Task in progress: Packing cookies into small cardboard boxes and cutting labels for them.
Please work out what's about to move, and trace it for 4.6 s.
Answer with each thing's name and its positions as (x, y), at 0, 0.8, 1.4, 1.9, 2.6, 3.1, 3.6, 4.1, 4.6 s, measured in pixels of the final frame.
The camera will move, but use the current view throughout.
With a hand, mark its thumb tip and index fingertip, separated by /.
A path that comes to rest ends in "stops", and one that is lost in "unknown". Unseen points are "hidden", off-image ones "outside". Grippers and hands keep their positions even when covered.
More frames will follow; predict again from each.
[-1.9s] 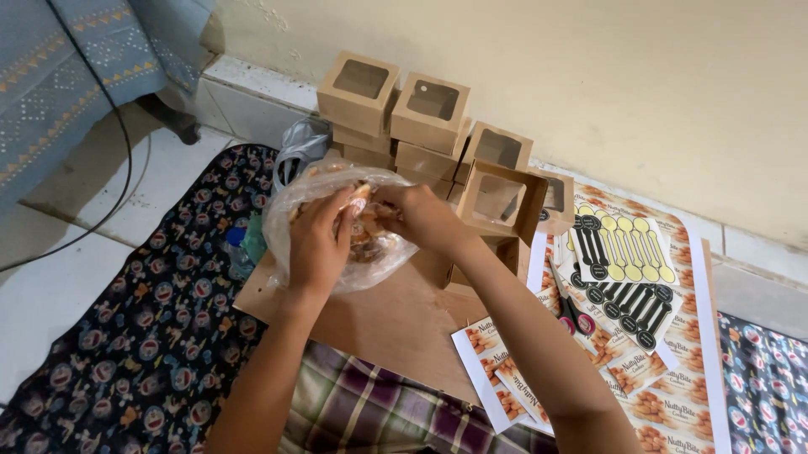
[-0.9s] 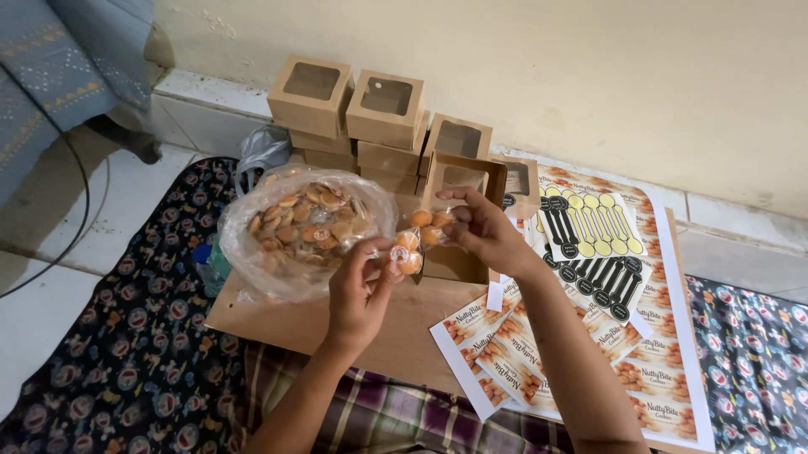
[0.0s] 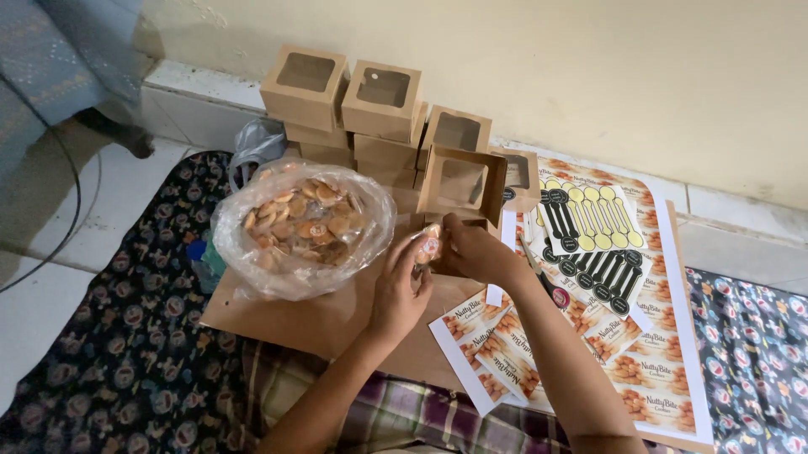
small clear cookie packet: (429, 243) (429, 245) (425, 241) (440, 245) (461, 224) (442, 240) (440, 241) stops
left hand: (427, 271)/(428, 237) (421, 276)/(427, 235) (424, 271)/(421, 231) (423, 256)/(435, 238) (472, 287)/(459, 261) (452, 279)/(449, 275) (452, 274)/(452, 266) stops
right hand: (450, 254)/(448, 232) (444, 268)/(438, 252) (443, 259)/(436, 251) (467, 224)/(450, 218) (474, 220)/(475, 205) (458, 236)/(456, 226) (447, 236)/(447, 225) (453, 229)/(443, 220) (447, 230)/(440, 222)

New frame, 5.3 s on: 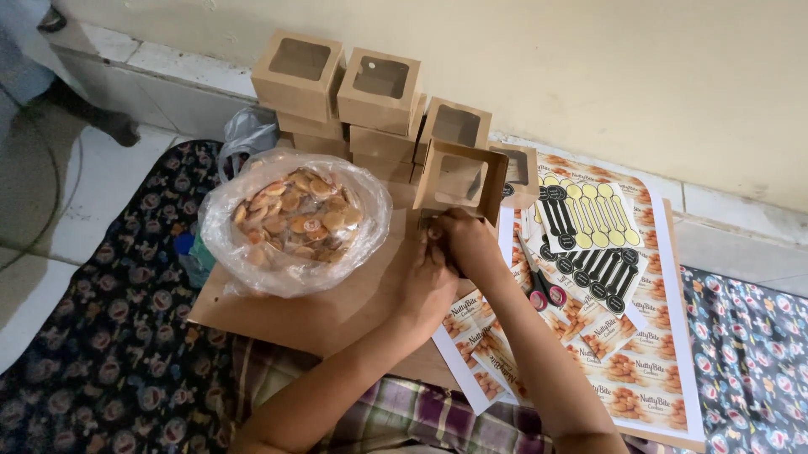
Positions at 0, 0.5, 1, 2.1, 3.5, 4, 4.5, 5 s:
small clear cookie packet: hidden hidden hidden hidden hidden (338, 184) (357, 186) (398, 163)
left hand: (446, 266)/(442, 253) (463, 300)/(450, 277) (296, 225)/(302, 216) (278, 182)/(281, 185) (301, 187)/(305, 192) (308, 188)/(315, 182) (324, 181)/(317, 173) (329, 177)/(337, 172)
right hand: (436, 232)/(435, 229) (447, 236)/(437, 229) (410, 204)/(401, 200) (363, 163)/(349, 160) (347, 180)/(337, 159) (350, 197)/(356, 176) (356, 199)/(363, 180) (397, 169)/(400, 157)

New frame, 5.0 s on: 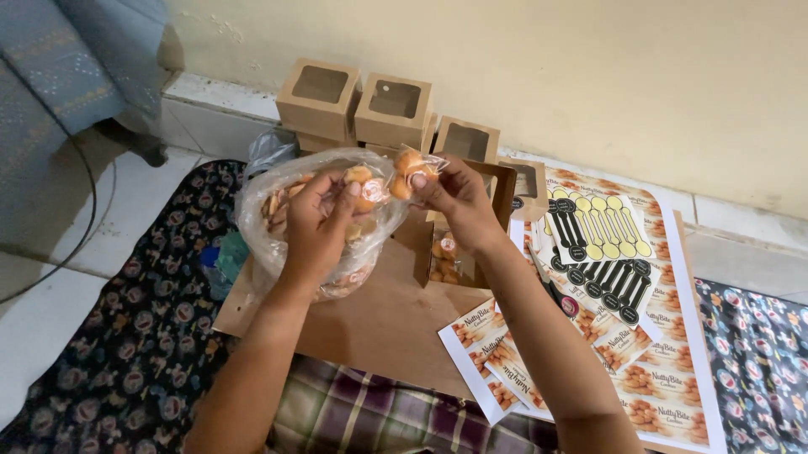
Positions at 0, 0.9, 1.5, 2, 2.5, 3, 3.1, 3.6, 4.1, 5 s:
small clear cookie packet: (414, 174) (455, 194) (490, 195) (480, 206) (484, 207) (487, 206) (482, 211) (468, 267) (467, 268) (462, 265)
small clear cookie packet: (364, 189) (431, 235) (450, 242) (456, 239) (447, 236) (448, 238) (453, 242) (455, 233) (452, 235) (448, 236)
left hand: (353, 184)/(360, 182) (422, 235)/(419, 218) (444, 243)/(442, 230) (442, 245)/(447, 237) (441, 241)/(441, 222) (442, 243)/(443, 233) (448, 248)/(448, 243) (459, 258)/(461, 253) (449, 257)/(459, 243) (445, 255)/(454, 247)
right hand: (414, 178)/(416, 169) (457, 194)/(452, 184) (488, 195)/(488, 189) (493, 213)/(497, 209) (494, 216)/(499, 190) (502, 207)/(496, 193) (496, 211)/(487, 200) (478, 240)/(460, 224) (471, 236)/(451, 223) (475, 230)/(475, 234)

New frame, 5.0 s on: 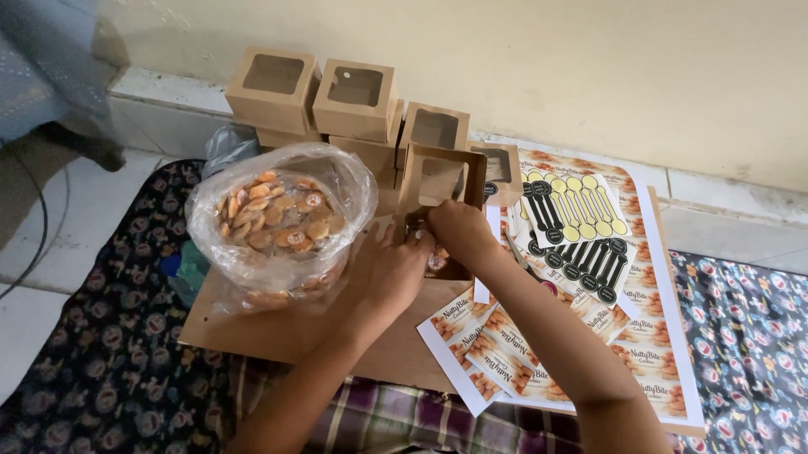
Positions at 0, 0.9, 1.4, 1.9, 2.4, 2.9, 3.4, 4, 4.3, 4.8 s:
small clear cookie packet: (418, 232) (418, 230) (430, 242) (436, 232) (437, 227) (429, 239) (427, 238) (439, 240) (440, 242) (441, 249)
left hand: (416, 252)/(425, 242) (426, 257)/(423, 245) (420, 240)/(422, 234) (425, 243)/(421, 235) (421, 245)/(422, 249) (430, 238)/(428, 247) (440, 246)/(432, 245) (448, 248)/(437, 249) (440, 247)/(435, 239) (446, 299)/(428, 280)
right hand: (448, 221)/(448, 225) (438, 225)/(432, 223) (438, 258)/(436, 236) (436, 256)/(436, 227) (446, 251)/(451, 214) (448, 264)/(444, 220) (438, 260)/(443, 236) (444, 265)/(440, 231) (453, 249)/(445, 229) (452, 248)/(440, 238)

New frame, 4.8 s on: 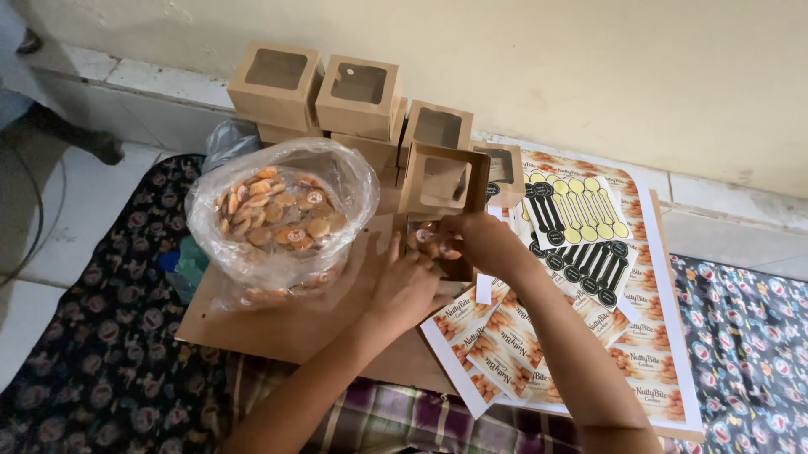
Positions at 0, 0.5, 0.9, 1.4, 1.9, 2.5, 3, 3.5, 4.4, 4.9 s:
left hand: (447, 298)/(429, 279) (427, 279)/(425, 280) (421, 274)/(427, 273) (425, 272)/(436, 267) (425, 272)/(436, 265) (427, 273)/(431, 274) (427, 277)/(428, 266) (248, 205)/(245, 196) (236, 203)/(241, 195) (242, 198)/(247, 198)
right hand: (454, 247)/(442, 237) (457, 255)/(447, 245) (451, 261)/(450, 247) (451, 252)/(446, 245) (456, 249)/(453, 249) (446, 246)/(442, 251) (435, 241)/(426, 237) (304, 204)/(300, 204) (298, 225)/(292, 217) (304, 222)/(294, 218)

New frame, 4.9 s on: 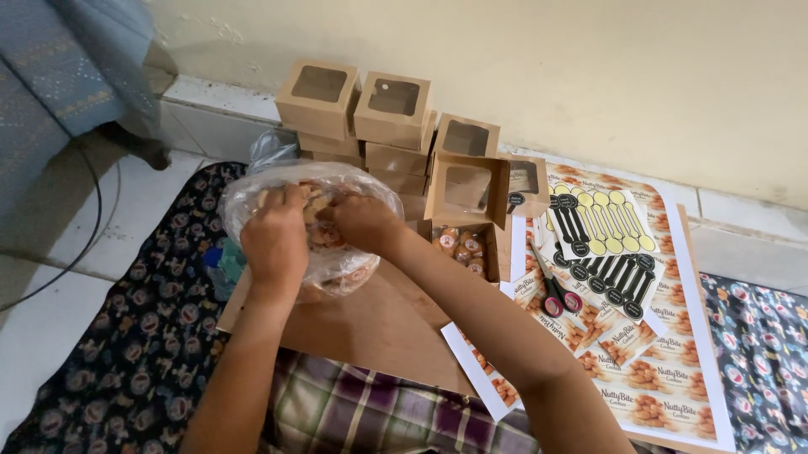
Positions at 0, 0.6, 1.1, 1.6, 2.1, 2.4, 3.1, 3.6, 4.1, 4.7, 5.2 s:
cardboard box with window lid: (466, 223) (466, 223) (466, 223) (466, 223) (466, 223) (466, 223) (466, 223) (466, 223) (466, 223) (470, 220) (456, 204)
small clear cookie packet: hidden (358, 214) (414, 223) (493, 215) (489, 233) (475, 241) (471, 235) (468, 233) (464, 226) stops
left hand: (287, 196)/(292, 196) (350, 213)/(347, 196) (403, 231)/(396, 202) (452, 229)/(447, 201) (456, 245)/(458, 240) (448, 253)/(447, 251) (439, 260)/(440, 263) (459, 274)/(437, 263) (457, 280)/(444, 267) (463, 280)/(467, 270) (444, 258)/(446, 256)
right hand: (339, 223)/(329, 218) (366, 226)/(358, 186) (410, 223)/(413, 208) (471, 230)/(487, 197) (474, 253)/(475, 238) (462, 264)/(464, 244) (459, 259)/(458, 243) (461, 260)/(457, 248) (471, 243)/(471, 240) (503, 207)/(498, 222) (486, 196)/(480, 210)

